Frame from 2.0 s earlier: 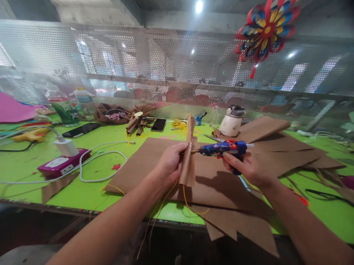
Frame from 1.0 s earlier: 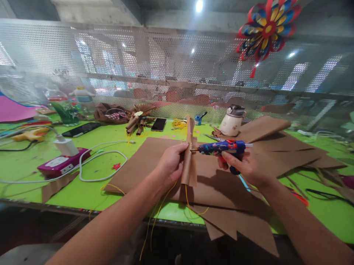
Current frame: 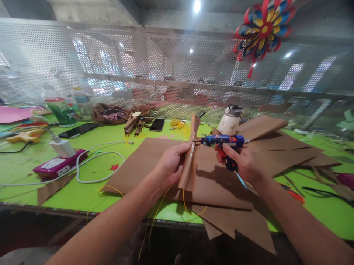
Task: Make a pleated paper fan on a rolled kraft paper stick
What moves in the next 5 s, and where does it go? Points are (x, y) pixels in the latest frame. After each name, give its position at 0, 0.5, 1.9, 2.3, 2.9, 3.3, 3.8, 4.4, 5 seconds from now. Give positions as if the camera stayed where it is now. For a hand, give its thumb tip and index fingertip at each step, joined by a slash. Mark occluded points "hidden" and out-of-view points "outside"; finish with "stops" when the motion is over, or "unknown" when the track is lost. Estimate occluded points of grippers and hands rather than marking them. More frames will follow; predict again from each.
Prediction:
rolled kraft paper stick with yellow string: (191, 152) (188, 150) (184, 149) (183, 149) (182, 149) (182, 149) (181, 148) (179, 147) (174, 146)
blue hot glue gun: (226, 142) (221, 150) (215, 162) (215, 160) (217, 161) (218, 157) (214, 163) (215, 163) (214, 160)
left hand: (191, 148)/(197, 145) (188, 146)/(193, 146) (183, 145)/(189, 146) (183, 146)/(189, 146) unknown
right hand: (223, 147)/(219, 155) (219, 156)/(215, 164) (215, 168)/(215, 179) (214, 166)/(214, 177) (216, 169)/(218, 178) (216, 163)/(217, 172) (214, 170)/(214, 179) (214, 169)/(211, 178) (214, 167)/(211, 177)

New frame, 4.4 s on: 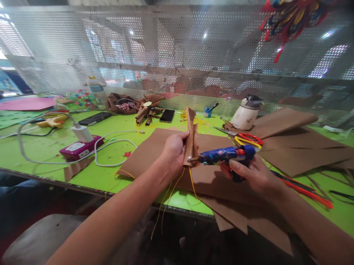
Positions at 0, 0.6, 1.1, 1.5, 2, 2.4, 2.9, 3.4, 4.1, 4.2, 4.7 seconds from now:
rolled kraft paper stick with yellow string: (190, 137) (185, 136) (186, 135) (185, 134) (185, 133) (186, 132) (187, 131) (190, 130) (187, 126) (187, 126) (189, 128)
blue hot glue gun: (230, 155) (230, 152) (231, 149) (236, 148) (245, 127) (241, 136) (245, 139) stops
left hand: (190, 134)/(195, 132) (184, 130)/(190, 131) (185, 132)/(191, 131) (182, 131)/(188, 130) (184, 130)/(186, 131) unknown
right hand: (229, 162)/(224, 170) (228, 160)/(224, 169) (231, 156)/(223, 162) (240, 153)/(229, 158) (238, 131)/(241, 134) (241, 136)/(244, 135) (197, 155)/(204, 144) (200, 153)/(203, 135) (199, 146)/(201, 145) (200, 146)/(202, 146) (205, 150)/(207, 151)

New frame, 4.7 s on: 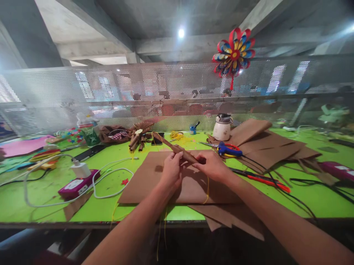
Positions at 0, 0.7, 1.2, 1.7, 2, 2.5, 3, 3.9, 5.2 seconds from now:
rolled kraft paper stick with yellow string: (177, 149) (180, 146) (183, 147) (184, 147) (185, 148) (186, 148) (186, 151) (184, 149) (181, 147)
left hand: (185, 153)/(184, 151) (188, 152)/(190, 147) (190, 152)/(192, 150) (188, 151)/(190, 148) (188, 150)/(189, 144) (194, 154)/(195, 150) (191, 151)/(189, 145) (189, 151)/(188, 149) (187, 150)/(185, 143)
right hand: (193, 165)/(195, 165) (200, 164)/(200, 165) (202, 167)/(197, 164) (200, 167)/(198, 170) (199, 166)/(199, 172) (200, 168)/(198, 166) (199, 173)/(196, 171) (198, 172)/(192, 164) (200, 168)/(198, 164)

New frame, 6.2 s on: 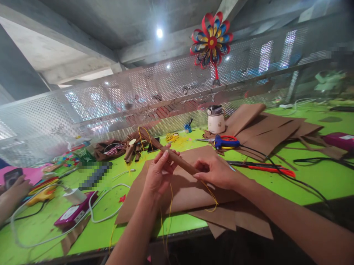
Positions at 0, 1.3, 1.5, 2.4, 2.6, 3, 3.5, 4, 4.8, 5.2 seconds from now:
rolled kraft paper stick with yellow string: (171, 155) (172, 156) (175, 157) (178, 154) (178, 153) (178, 155) (177, 154) (176, 155) (182, 155) (185, 159)
left hand: (168, 153)/(169, 146) (168, 152)/(173, 148) (171, 152)/(176, 151) (185, 160)/(183, 148) (184, 158)/(184, 150) (181, 158)/(183, 152) (181, 158)/(181, 153) (178, 156)/(179, 152) (186, 163)/(186, 155) (189, 165)/(188, 153)
right hand: (196, 177)/(196, 176) (195, 178)/(197, 176) (195, 182)/(196, 179) (191, 182)/(195, 180) (190, 184)/(195, 181) (188, 181)/(196, 185) (191, 183)/(197, 184) (189, 182)/(198, 181) (180, 156)/(186, 159) (188, 153)/(191, 162)

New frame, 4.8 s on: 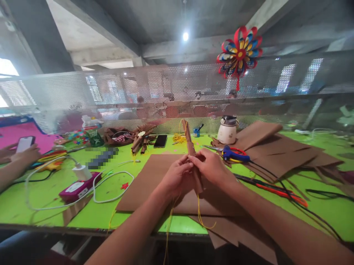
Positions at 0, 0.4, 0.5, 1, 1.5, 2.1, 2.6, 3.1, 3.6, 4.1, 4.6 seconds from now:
rolled kraft paper stick with yellow string: (192, 156) (194, 161) (194, 161) (196, 164) (199, 165) (198, 165) (197, 163) (192, 161) (192, 163) (188, 162) (186, 159)
left hand: (197, 165)/(197, 157) (199, 167)/(199, 155) (200, 168)/(200, 156) (199, 168)/(200, 160) (202, 169)/(205, 161) (200, 169)/(204, 162) (197, 166)/(200, 162) (193, 162)/(194, 161) (194, 162)/(195, 161) (188, 159)/(189, 160) (187, 157)/(187, 159)
right hand: (191, 157)/(195, 161) (198, 155)/(200, 165) (199, 156)/(200, 165) (206, 149)/(209, 156) (200, 156)/(206, 166) (201, 153)/(206, 159) (206, 151)/(207, 156) (194, 165)/(196, 172) (197, 163)/(201, 172) (198, 161)/(198, 164) (203, 155)/(205, 157)

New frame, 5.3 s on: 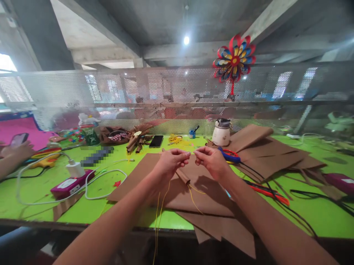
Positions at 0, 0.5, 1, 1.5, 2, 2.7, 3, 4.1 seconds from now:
rolled kraft paper stick with yellow string: (176, 169) (176, 169) (176, 169) (176, 169) (176, 169) (176, 169) (176, 169) (168, 152)
left hand: (191, 154)/(187, 156) (191, 156)/(193, 157) (194, 160)/(190, 164) (261, 232)/(261, 238) (229, 198)/(231, 211) outside (250, 264)/outside (174, 148)/(174, 151)
right hand: (194, 153)/(196, 154) (196, 153)/(197, 152) (195, 152)/(196, 158) (228, 178)/(220, 169) (238, 190)/(237, 197) (281, 192)/(276, 173) (269, 201)/(266, 198) (177, 166)/(179, 169)

